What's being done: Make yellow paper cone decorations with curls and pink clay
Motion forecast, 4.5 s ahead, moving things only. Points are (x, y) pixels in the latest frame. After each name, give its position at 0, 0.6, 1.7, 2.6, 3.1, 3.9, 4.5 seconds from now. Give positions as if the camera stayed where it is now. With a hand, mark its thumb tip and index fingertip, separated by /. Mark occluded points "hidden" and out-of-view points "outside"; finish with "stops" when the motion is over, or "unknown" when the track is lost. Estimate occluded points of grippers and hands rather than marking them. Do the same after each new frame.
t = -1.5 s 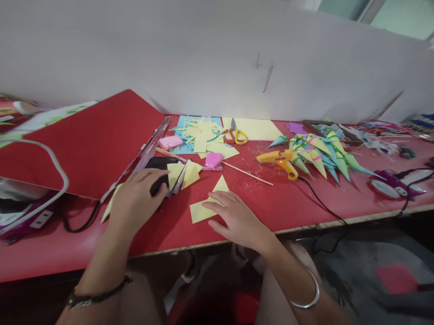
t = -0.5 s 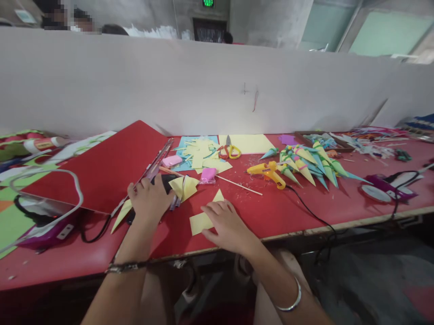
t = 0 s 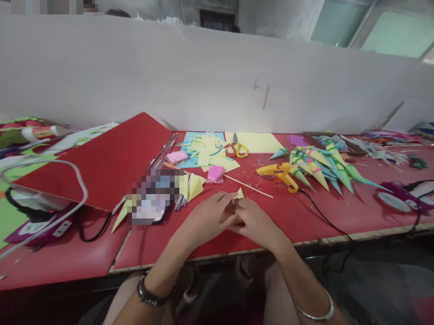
yellow paper sheet folded into a triangle: (237, 196) (231, 209) (222, 225) (225, 224) (227, 216) (227, 213) (227, 210)
left hand: (235, 216)/(238, 206) (222, 213)/(223, 216) (212, 216)/(215, 225) (213, 217)/(211, 227) (217, 217)/(213, 230) (214, 216)/(215, 226) (214, 216)/(218, 226)
right hand: (228, 225)/(222, 213) (237, 208)/(231, 212) (223, 220)/(227, 235) (231, 216)/(233, 227) (226, 216)/(221, 219) (232, 212)/(230, 217) (230, 217)/(227, 222)

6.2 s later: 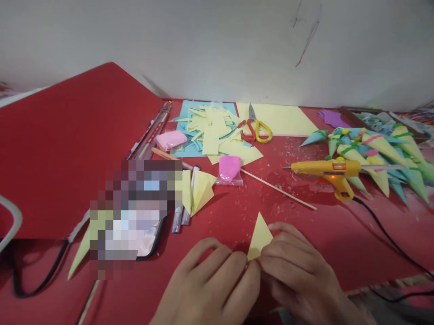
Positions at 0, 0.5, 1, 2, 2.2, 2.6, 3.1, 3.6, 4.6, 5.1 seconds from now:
yellow paper sheet folded into a triangle: (259, 238) (256, 261) (253, 249) (253, 270) (249, 253) (277, 198) (226, 218) (236, 238) (245, 290) (242, 286)
left hand: (253, 277)/(254, 278) (226, 253)/(232, 271) (249, 257)/(240, 259) (228, 246)/(227, 258) (200, 231)/(198, 240) (179, 213)/(188, 220) (223, 233)/(223, 262) (241, 246)/(242, 266) (231, 238)/(223, 264) (229, 228)/(210, 266)
right hand: (269, 264)/(259, 277) (261, 268)/(259, 280) (268, 242)/(263, 250) (263, 243)/(278, 264) (285, 227)/(284, 245) (306, 222)/(288, 215) (244, 282)/(242, 241) (261, 248)/(261, 244) (257, 249)/(259, 270) (255, 244)/(265, 267)

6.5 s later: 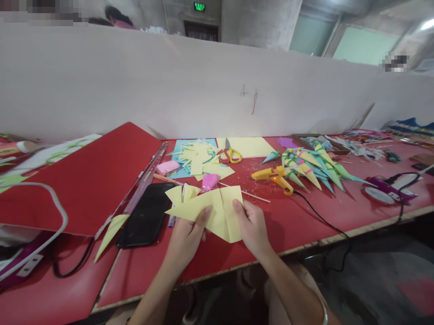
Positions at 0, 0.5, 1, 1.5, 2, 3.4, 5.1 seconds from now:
yellow paper sheet folded into a triangle: (203, 211) (204, 212) (207, 213) (226, 200) (228, 208) (227, 238) (201, 242)
small rectangular yellow paper strip: (233, 211) (242, 205) (223, 194) (203, 173) hidden hidden hidden
left hand: (212, 210)/(206, 233) (206, 209)/(210, 214) (218, 213)/(220, 213) (206, 179)/(208, 188) (222, 199)/(226, 171) (233, 279)/(239, 235) (234, 254)/(208, 194)
right hand: (234, 201)/(239, 220) (246, 195)/(247, 211) (224, 212)/(226, 204) (241, 199)/(241, 214) (238, 202)/(234, 204) (220, 240)/(216, 225) (212, 233)/(207, 214)

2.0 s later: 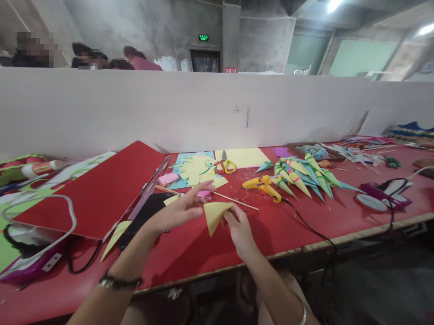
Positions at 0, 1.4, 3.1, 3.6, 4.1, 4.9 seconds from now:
yellow paper sheet folded into a triangle: (215, 215) (209, 240) (187, 244) (192, 244) (196, 239) (201, 244)
left hand: (207, 207)/(214, 182) (206, 273)/(215, 236) (213, 254)/(196, 202) (213, 248)/(194, 203) (212, 241)/(184, 202) (207, 244)/(203, 207)
right hand: (223, 210)/(221, 212) (205, 243)/(202, 230) (198, 237)/(196, 220) (200, 236)/(200, 222) (198, 240)/(197, 224) (214, 237)/(200, 235)

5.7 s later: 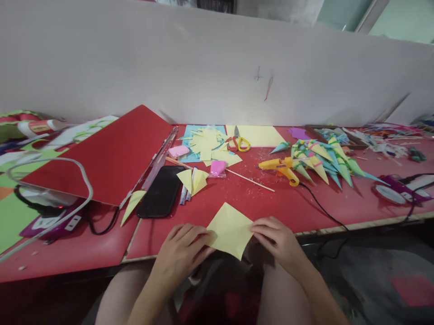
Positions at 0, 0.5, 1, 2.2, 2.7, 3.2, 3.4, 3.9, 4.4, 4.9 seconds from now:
yellow paper sheet folded into a triangle: (229, 229) (228, 221) (228, 222) (227, 218) (227, 218) (227, 218) (229, 216) stops
left hand: (209, 245)/(213, 239) (212, 231)/(207, 242) (212, 225)/(203, 237) (212, 227)/(205, 238) (211, 224)/(199, 238) (213, 225)/(209, 223) (213, 227)/(224, 217) (214, 232)/(227, 215) (210, 232)/(223, 214) (207, 232)/(222, 212)
right hand: (254, 234)/(246, 234) (248, 220)/(251, 229) (247, 217)/(255, 229) (244, 218)/(252, 228) (243, 211)/(252, 223) (244, 211)/(252, 222) (244, 211)/(251, 222) (244, 211)/(250, 219) (224, 238)/(213, 229) (227, 249)/(225, 227)

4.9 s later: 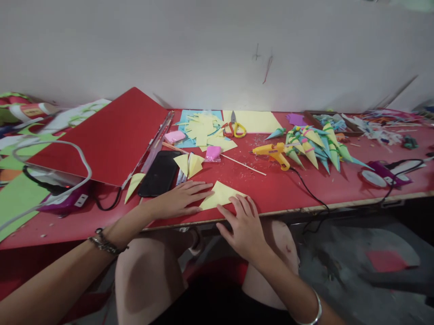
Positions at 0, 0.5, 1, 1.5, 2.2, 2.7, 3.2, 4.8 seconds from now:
yellow paper sheet folded into a triangle: (221, 195) (222, 195) (217, 205) (213, 219) (219, 208) (202, 191) (209, 178) (206, 165)
left hand: (201, 210)/(215, 193) (200, 209)/(215, 192) (208, 221)/(210, 215) (208, 199)/(200, 207) (215, 195)/(205, 202) (189, 190)/(185, 199) (199, 181)/(198, 189) (202, 168)/(210, 174)
right hand: (218, 223)/(217, 205) (249, 212)/(251, 198) (223, 218)/(217, 213) (213, 201)/(215, 209) (222, 194)/(221, 199) (250, 184)/(247, 187) (218, 184)/(216, 179) (220, 168)/(219, 175)

